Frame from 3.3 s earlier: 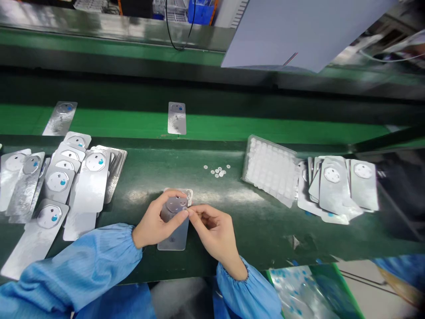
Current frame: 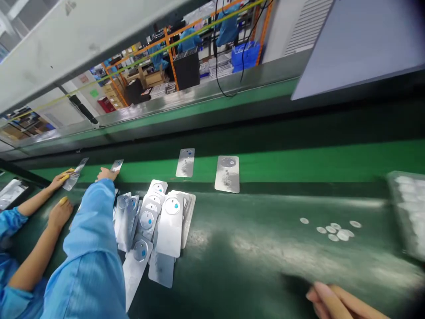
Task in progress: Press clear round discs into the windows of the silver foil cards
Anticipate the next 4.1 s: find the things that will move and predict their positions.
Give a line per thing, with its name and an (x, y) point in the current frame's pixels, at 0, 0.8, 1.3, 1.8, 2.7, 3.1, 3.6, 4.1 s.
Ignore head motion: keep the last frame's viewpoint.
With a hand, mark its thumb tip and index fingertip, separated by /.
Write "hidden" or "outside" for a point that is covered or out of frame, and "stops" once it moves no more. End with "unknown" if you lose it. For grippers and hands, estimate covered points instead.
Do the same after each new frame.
silver foil card: (186, 163) (178, 159) (145, 185) (127, 212) (241, 267) (241, 267) (248, 278) (247, 278)
left hand: (123, 169)/(118, 167) (186, 159)/(178, 159) (154, 201)/(142, 178) (145, 224)/(130, 207) (251, 249)/(242, 221) (253, 248)/(250, 227) (261, 258)/(256, 229) (260, 258)/(255, 229)

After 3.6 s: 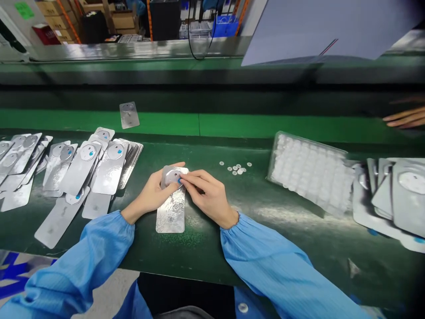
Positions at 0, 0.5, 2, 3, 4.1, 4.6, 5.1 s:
silver foil card: (171, 201) (171, 202) (186, 227) (181, 222) (420, 193) hidden hidden
silver foil card: (110, 167) (110, 167) (110, 167) (110, 167) (110, 167) (110, 165) (126, 162)
left hand: (182, 184)/(185, 166) (181, 184)/(184, 166) (186, 199)/(202, 186) (198, 201)/(195, 179) (225, 210)/(223, 199) (128, 170)/(112, 149) (131, 170)/(122, 152)
right hand: (185, 181)/(177, 178) (183, 182)/(179, 182) (201, 211)/(193, 205) outside outside (193, 190)/(189, 188) (184, 194)/(181, 193)

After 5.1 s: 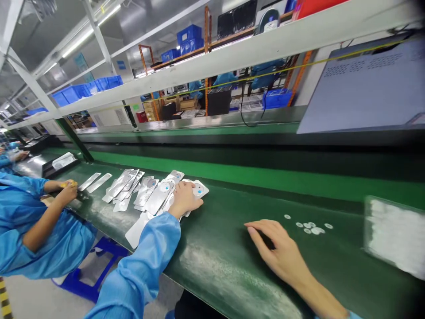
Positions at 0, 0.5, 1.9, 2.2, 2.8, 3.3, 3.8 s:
silver foil card: (193, 195) (243, 224) (250, 252) (250, 249) (246, 245) (332, 297) hidden
left hand: (198, 201)/(192, 186) (260, 230)/(248, 193) (258, 230)/(266, 217) (257, 223)/(263, 214) (256, 218)/(258, 209) (379, 284)/(339, 254) (318, 231)/(307, 229)
right hand: (251, 231)/(247, 230) (253, 213)/(244, 217) (267, 230)/(259, 226) (268, 233)/(260, 229) unknown

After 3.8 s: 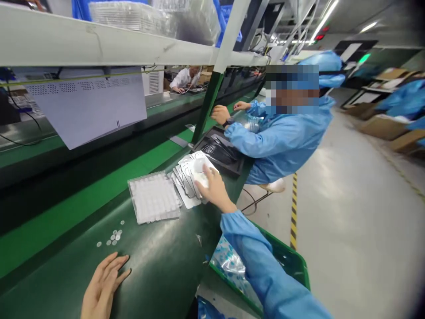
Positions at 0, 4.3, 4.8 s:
silver foil card: (203, 175) (191, 182) hidden
left hand: (111, 271)/(116, 257) (85, 264)/(95, 263) outside
right hand: (204, 181)/(211, 168) (245, 257)/(239, 249) unknown

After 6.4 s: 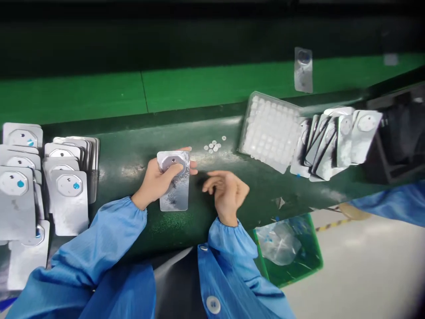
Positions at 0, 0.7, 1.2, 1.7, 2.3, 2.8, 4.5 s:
left hand: (188, 165)/(191, 152) (178, 156)/(193, 150) (180, 156)/(194, 151) (175, 153)/(191, 149) (175, 151)/(189, 147) (193, 166)/(187, 145) (77, 202)/(38, 188)
right hand: (221, 173)/(205, 178) (192, 172)/(185, 167) (192, 173)/(187, 172) (192, 175)/(186, 174) (211, 180)/(211, 182) (307, 217)/(323, 209) unknown

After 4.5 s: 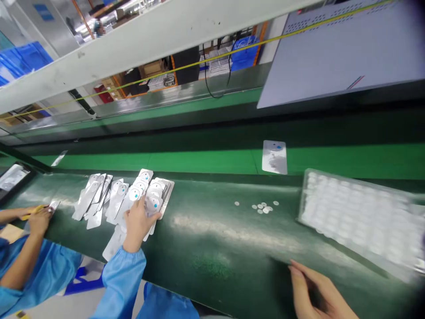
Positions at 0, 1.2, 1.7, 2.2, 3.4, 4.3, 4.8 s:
silver foil card: (114, 243) (114, 243) (123, 239) (135, 214) (195, 245) (203, 252) (202, 254)
left hand: (155, 212)/(144, 197) (173, 220)/(170, 201) (128, 245)/(110, 228) (143, 222)/(129, 209) (202, 227)/(204, 232) (198, 228)/(203, 234) (196, 229)/(202, 230)

